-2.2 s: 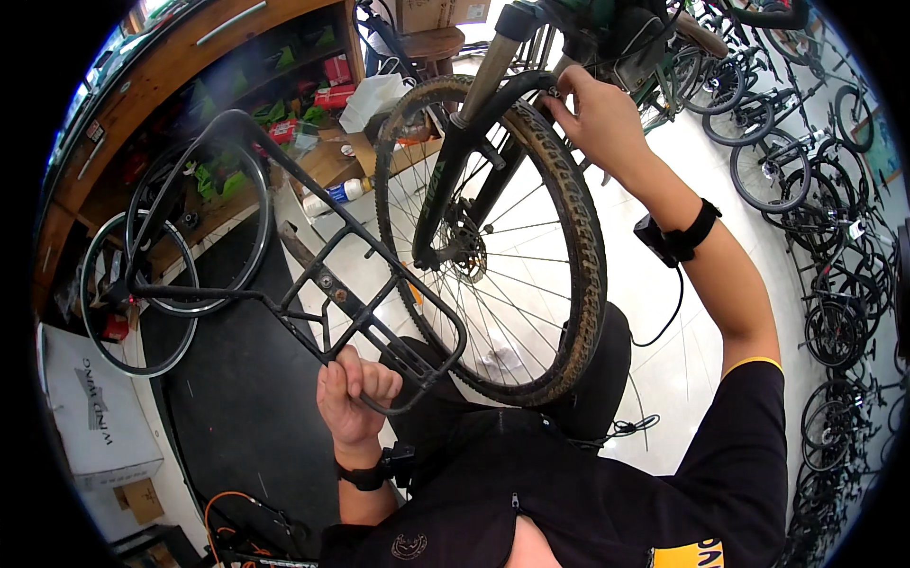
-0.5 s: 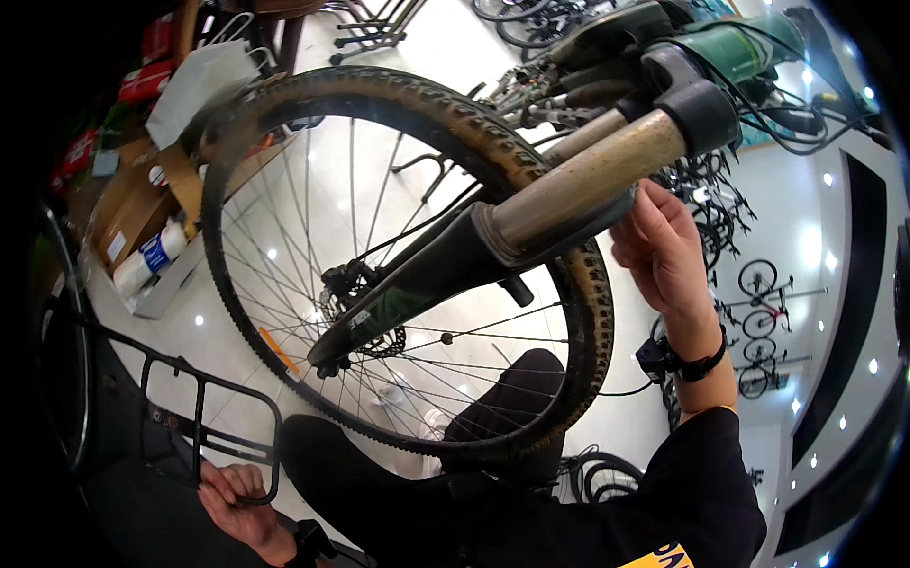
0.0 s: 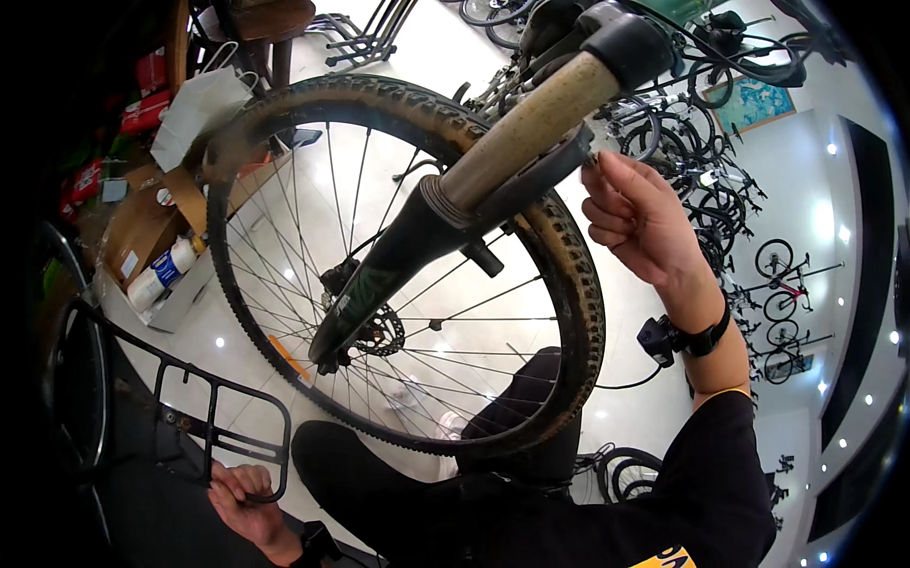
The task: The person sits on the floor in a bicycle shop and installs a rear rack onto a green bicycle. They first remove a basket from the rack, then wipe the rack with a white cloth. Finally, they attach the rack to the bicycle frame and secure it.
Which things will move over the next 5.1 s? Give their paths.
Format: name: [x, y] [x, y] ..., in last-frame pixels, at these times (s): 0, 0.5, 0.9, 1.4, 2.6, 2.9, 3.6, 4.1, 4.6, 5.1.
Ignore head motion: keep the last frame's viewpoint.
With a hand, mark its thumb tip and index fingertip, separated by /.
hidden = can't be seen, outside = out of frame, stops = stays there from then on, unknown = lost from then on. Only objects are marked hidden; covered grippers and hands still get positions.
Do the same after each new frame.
black metal bicycle rack: [182, 409] [179, 428] [194, 436] [230, 456] [251, 452] [268, 449] stops
small silver bolt: [591, 158] [581, 147] [590, 139] [586, 134] [576, 170] [581, 169] [573, 183] [576, 184] hidden hidden
left hand: [210, 478]/[235, 493] [219, 499]/[246, 513] [213, 482]/[234, 499] [263, 478]/[270, 486] [489, 119]/[513, 93] [517, 130]/[546, 115] [542, 132]/[545, 135] [542, 139]/[544, 146] [537, 142]/[542, 145] [538, 144]/[535, 148]
right hand: [611, 146]/[586, 182] [602, 135]/[572, 171] [602, 135]/[575, 173] [593, 136]/[575, 172] [590, 158]/[579, 189] [595, 155]/[577, 193] [570, 189]/[574, 197] [584, 163]/[575, 193] [591, 157]/[573, 199] [593, 157]/[576, 197]

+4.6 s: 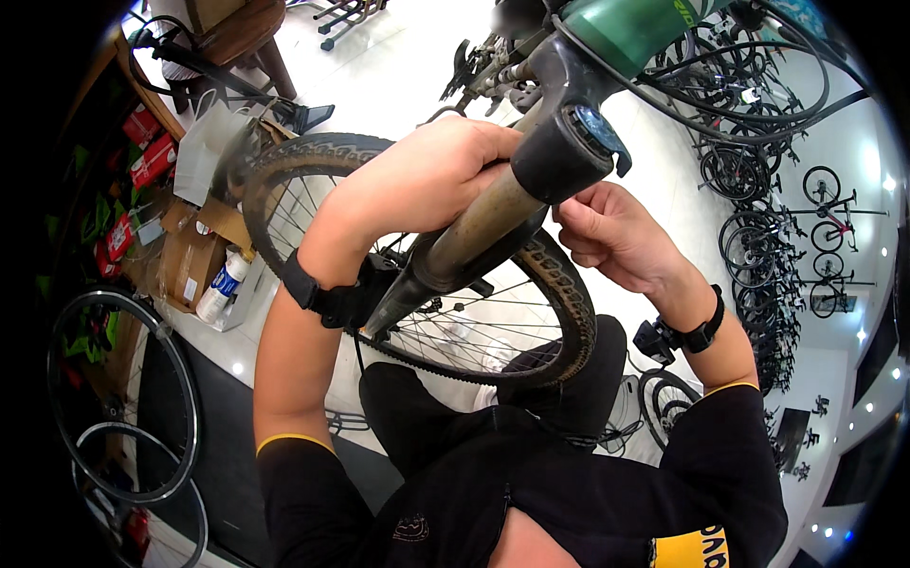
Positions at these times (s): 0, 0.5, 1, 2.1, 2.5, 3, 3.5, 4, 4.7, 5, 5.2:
black metal bicycle rack: [347, 420] [347, 420] [347, 420] [347, 420] [371, 485] [457, 546] [438, 372] [521, 172] [558, 165] [563, 162] [565, 159]
small silver bolt: hidden hidden hidden hidden [640, 264] [632, 261] [682, 332] hidden hidden hidden hidden
left hand: [513, 176]/[523, 168] [514, 180]/[515, 175] [512, 183]/[516, 172] [361, 436]/[357, 440] [346, 417]/[337, 431] [348, 489]/[351, 480] [645, 520]/[651, 490] [709, 394]/[713, 369] [705, 361]/[701, 337] stops
right hand: [570, 179]/[554, 221] [572, 180]/[555, 223] [569, 186]/[554, 222] [640, 205]/[630, 210] [653, 253]/[649, 265] [641, 252]/[638, 264] [687, 322]/[681, 319] [644, 301]/[634, 290] [564, 212]/[552, 197] [582, 229]/[561, 208] [583, 226]/[567, 196]

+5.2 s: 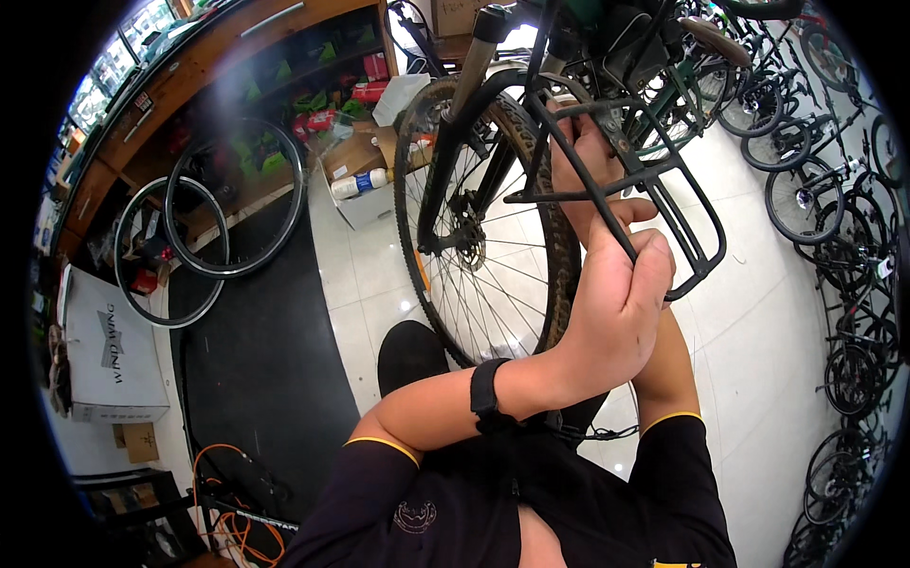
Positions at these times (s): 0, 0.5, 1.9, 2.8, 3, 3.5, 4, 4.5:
black metal bicycle rack: [619, 156] [623, 152] [601, 134] [582, 122] [590, 125] [552, 132] [441, 64] [474, 78]
small silver bolt: hidden hidden [529, 89] hidden hidden [671, 276] stops
left hand: [657, 240]/[661, 218] [655, 236]/[662, 212] [662, 202]/[650, 187] [629, 169]/[630, 170] [623, 172]/[623, 170] [575, 133]/[599, 135] [429, 131]/[466, 105] [534, 203]/[525, 218]
right hand: [549, 107]/[555, 105] [537, 95]/[546, 104] [546, 96]/[561, 107] [512, 134]/[521, 115] [575, 201]/[558, 162] [635, 247]/[629, 253] [645, 298]/[648, 295] [593, 285]/[602, 282]

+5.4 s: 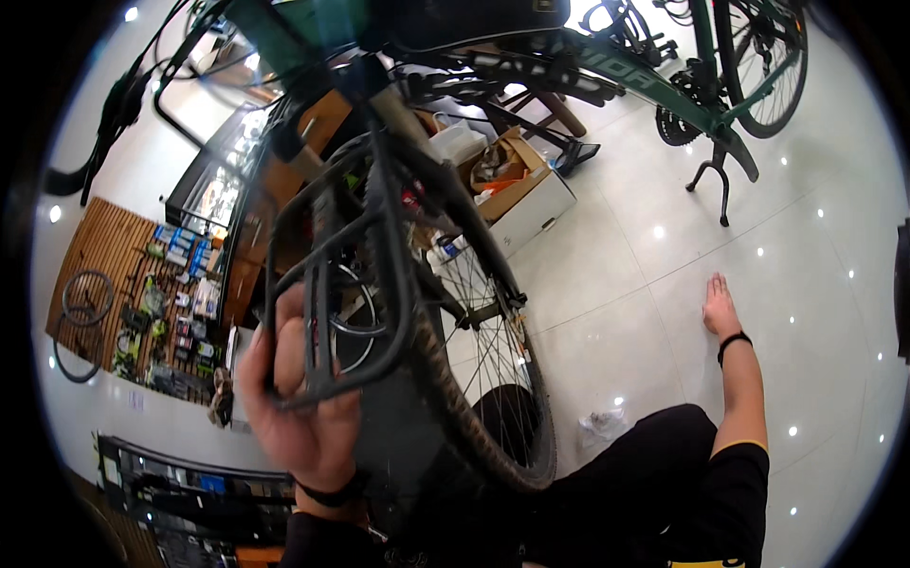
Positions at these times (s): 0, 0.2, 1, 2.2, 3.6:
black metal bicycle rack: [327, 234] [302, 224] [294, 249] [408, 179] [408, 160]
left hand: [253, 333]/[296, 282] [230, 316]/[270, 265] [274, 305]/[306, 292] [372, 305]/[421, 273] [408, 252]/[410, 246]
right hand: [710, 307]/[710, 281] [716, 325]/[715, 302] [702, 423]/[712, 416] [554, 198]/[523, 215] [487, 144]/[442, 173]

